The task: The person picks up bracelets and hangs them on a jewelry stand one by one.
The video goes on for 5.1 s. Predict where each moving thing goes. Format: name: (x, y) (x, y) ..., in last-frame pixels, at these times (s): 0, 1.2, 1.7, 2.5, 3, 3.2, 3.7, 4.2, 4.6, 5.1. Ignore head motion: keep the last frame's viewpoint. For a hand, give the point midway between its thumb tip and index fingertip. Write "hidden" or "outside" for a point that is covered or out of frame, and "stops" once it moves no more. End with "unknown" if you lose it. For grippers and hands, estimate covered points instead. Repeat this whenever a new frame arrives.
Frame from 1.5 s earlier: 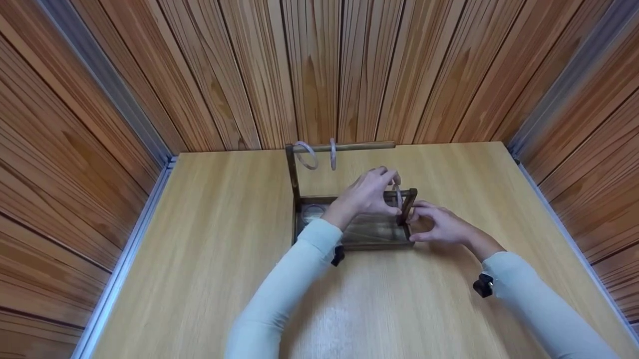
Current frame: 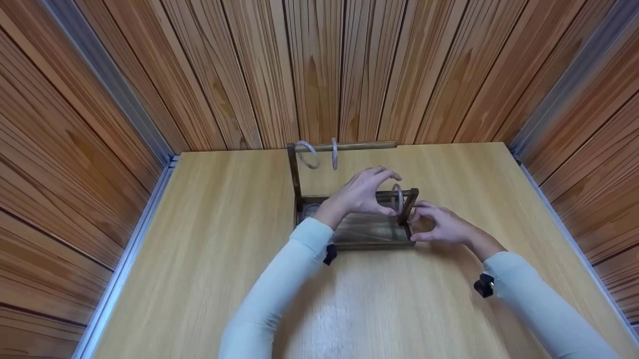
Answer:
pale pink bangle bracelet: hidden hidden hidden (319, 215) (321, 216) (323, 217) (327, 219) stops
left hand: (403, 197) (368, 204) (351, 213) (336, 224) (335, 224) (335, 224) (336, 223) (339, 225) (340, 228) (337, 230)

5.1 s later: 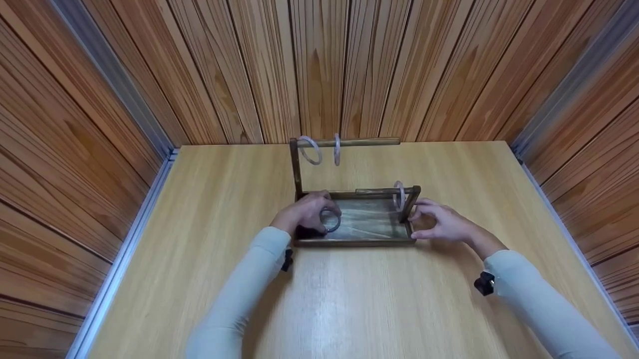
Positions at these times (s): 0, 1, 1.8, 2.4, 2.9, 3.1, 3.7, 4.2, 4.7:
pale pink bangle bracelet: (329, 218) (331, 208) (334, 206) (335, 206) (339, 203) (342, 201) (350, 199) (360, 198) (366, 195)
left hand: (337, 226) (339, 215) (343, 212) (345, 211) (349, 206) (351, 205) (358, 204) (367, 201) (370, 199)

